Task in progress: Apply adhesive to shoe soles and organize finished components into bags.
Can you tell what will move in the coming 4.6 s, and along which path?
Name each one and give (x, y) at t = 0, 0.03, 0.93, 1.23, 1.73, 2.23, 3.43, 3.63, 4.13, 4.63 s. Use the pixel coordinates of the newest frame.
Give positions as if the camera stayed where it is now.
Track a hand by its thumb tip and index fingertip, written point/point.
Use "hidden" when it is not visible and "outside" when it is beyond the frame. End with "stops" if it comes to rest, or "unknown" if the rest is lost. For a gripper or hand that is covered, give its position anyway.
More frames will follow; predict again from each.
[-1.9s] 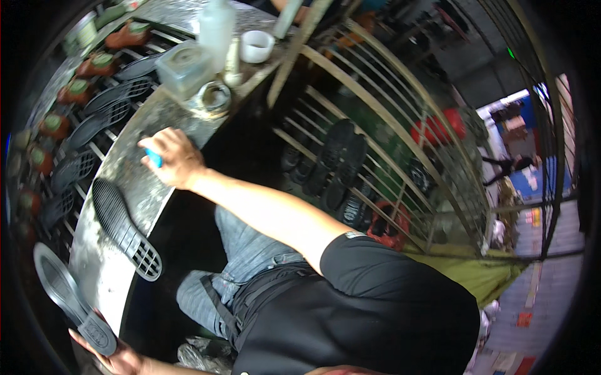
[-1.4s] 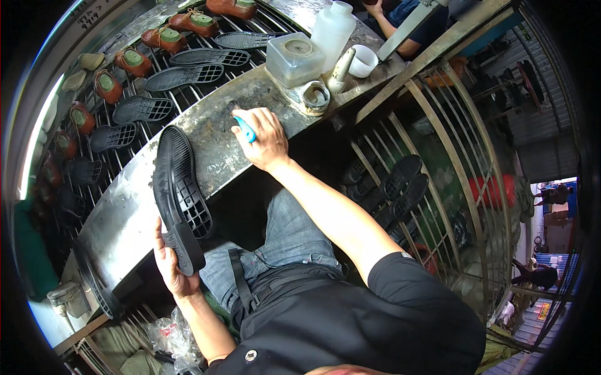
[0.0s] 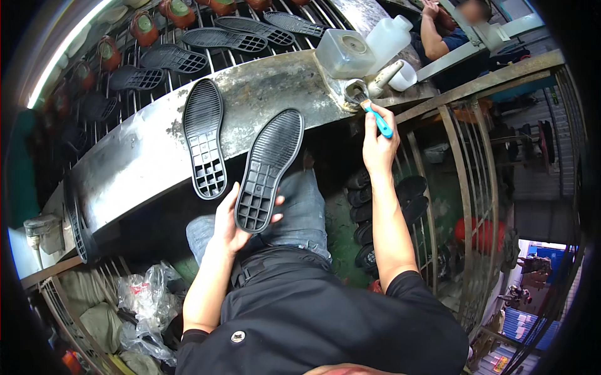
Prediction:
blue-handled glue brush: (375, 115) (375, 117) (362, 134) (375, 114) (271, 208) (316, 138) (298, 146) (280, 191) (302, 164) (345, 112)
left hand: (232, 183)/(267, 181) (232, 183)/(265, 181) (246, 200)/(266, 179) (231, 183)/(253, 169) (226, 194)/(245, 180) (228, 192)/(246, 172) (228, 193)/(254, 179) (228, 195)/(250, 180) (227, 196)/(245, 176) (222, 192)/(245, 170)
right hand: (371, 113)/(372, 107) (371, 114)/(373, 108) (358, 129)/(357, 126) (372, 111)/(372, 108) (257, 216)/(257, 198) (307, 136)/(311, 138) (294, 143)/(291, 140) (270, 196)/(270, 186) (289, 166)/(295, 167) (336, 107)/(341, 112)

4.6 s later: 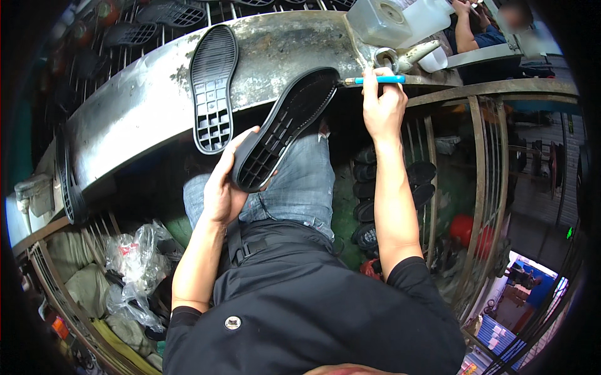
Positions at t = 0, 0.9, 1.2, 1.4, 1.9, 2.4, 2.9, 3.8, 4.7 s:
blue-handled glue brush: (372, 81) (300, 61) (300, 59) (302, 60) (304, 57) (302, 59) (301, 63) (292, 64) (309, 57)
black rubber shoe sole: (284, 128) (165, 74) (169, 71) (170, 74) (169, 76) (162, 73) outside outside outside
left hand: (226, 149)/(254, 128) (145, 107)/(143, 87) (146, 101)/(150, 85) (154, 100)/(155, 85) (157, 102)/(155, 87) (154, 105)/(147, 90) (214, 4)/outside (296, 1)/outside (239, 81)/(231, 58)
right hand: (364, 74)/(367, 80) (287, 61)/(297, 47) (289, 60)/(297, 46) (291, 62)/(297, 47) (294, 57)/(300, 45) (294, 57)/(301, 45) (289, 62)/(298, 46) (278, 63)/(290, 47) (299, 56)/(305, 44)

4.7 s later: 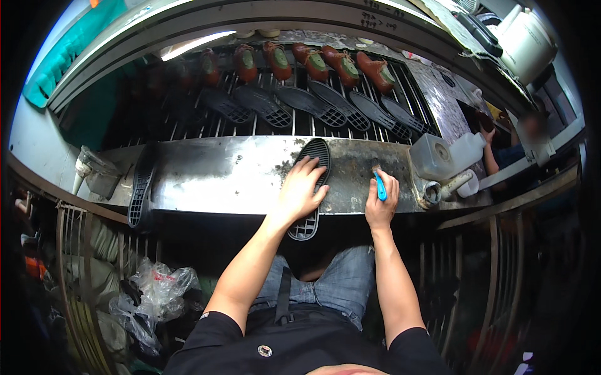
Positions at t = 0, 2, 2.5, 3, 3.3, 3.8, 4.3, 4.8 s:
black rubber shoe sole: (309, 189) (272, 184) (243, 179) (233, 173) (200, 177) (190, 177) (190, 174) (221, 178)
left hand: (326, 188)/(323, 168) (259, 208)/(254, 186) (224, 211)/(217, 189) (226, 212)/(227, 192) (183, 206)/(177, 188) (186, 206)/(182, 191) (175, 202)/(167, 187) (211, 204)/(203, 186)

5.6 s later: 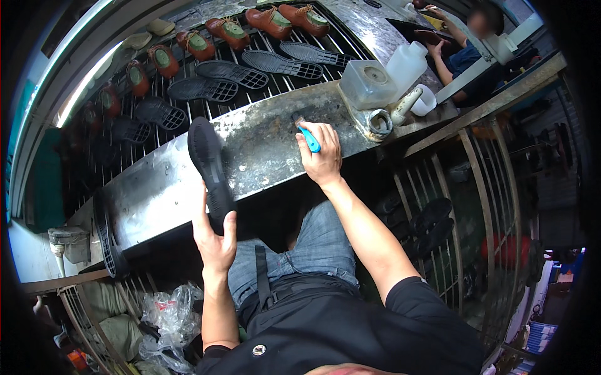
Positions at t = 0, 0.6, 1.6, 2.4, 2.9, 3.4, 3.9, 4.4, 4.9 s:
blue-handled glue brush: (308, 137) (308, 137) (308, 136) (400, 141) (357, 165) (337, 155) (396, 142) (303, 207) (325, 192)
black rubber shoe sole: (212, 173) (253, 151) (267, 188) (290, 211) (294, 198) (291, 202) (297, 197) stops
left hand: (228, 212)/(201, 188) (277, 202)/(255, 171) (275, 252)/(261, 220) (252, 239)/(272, 222) (253, 223)/(280, 212) (252, 223)/(280, 210) (253, 223)/(276, 207) (245, 221)/(272, 207) (248, 221)/(270, 204)
right hand: (297, 136)/(303, 126) (297, 135)/(304, 125) (298, 134)/(304, 124) (395, 140)/(397, 134) (350, 164)/(346, 161) (331, 158)/(332, 152) (391, 140)/(392, 136) (293, 209)/(294, 198) (316, 193)/(320, 195)

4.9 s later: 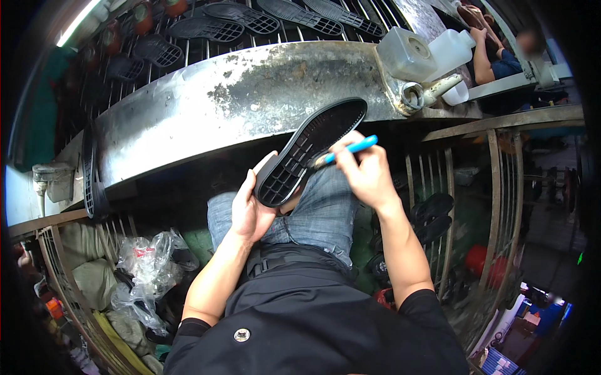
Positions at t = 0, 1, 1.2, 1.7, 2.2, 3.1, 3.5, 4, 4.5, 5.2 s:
blue-handled glue brush: (345, 152) (377, 123) (328, 148) (316, 191) (382, 127) (375, 119) (358, 81) (330, 80) (331, 85) (334, 78)
black rubber shoe sole: (306, 150) (305, 153) (301, 150) (305, 153) (304, 155) (303, 153) (276, 120) (332, 0) (370, 18) (370, 18)
left hand: (249, 168)/(277, 154) (249, 168)/(280, 155) (248, 168)/(283, 160) (249, 170)/(276, 154) (243, 169)/(275, 153) (241, 166)/(282, 161) (235, 152)/(259, 126) (320, 5)/(322, 2) (370, 15)/(371, 12) (200, 102)/(202, 92)
right hand: (334, 151)/(337, 155) (374, 118)/(373, 117) (321, 147)/(320, 142) (305, 195)/(308, 191) (374, 121)/(377, 126) (369, 112)/(370, 118) (345, 80)/(353, 68) (317, 84)/(329, 71) stops

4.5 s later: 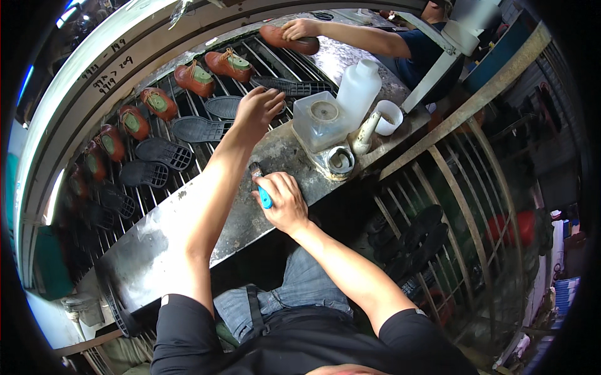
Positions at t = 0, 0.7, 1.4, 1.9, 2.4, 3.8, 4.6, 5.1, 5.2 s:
left hand: (272, 94)/(274, 86) (173, 236)/(172, 227) (174, 239)/(175, 230) (172, 238)/(172, 230) (172, 238)/(173, 231) (172, 238)/(173, 231) (168, 238)/(167, 231) (170, 232)/(170, 225) (175, 230)/(175, 224)
right hand: (256, 194)/(257, 178) (253, 191)/(256, 176) (259, 189)/(259, 173) (256, 188)/(258, 174) (255, 188)/(258, 174) (256, 189)/(258, 175) (247, 188)/(249, 175) (248, 183)/(250, 171) (253, 182)/(256, 169)

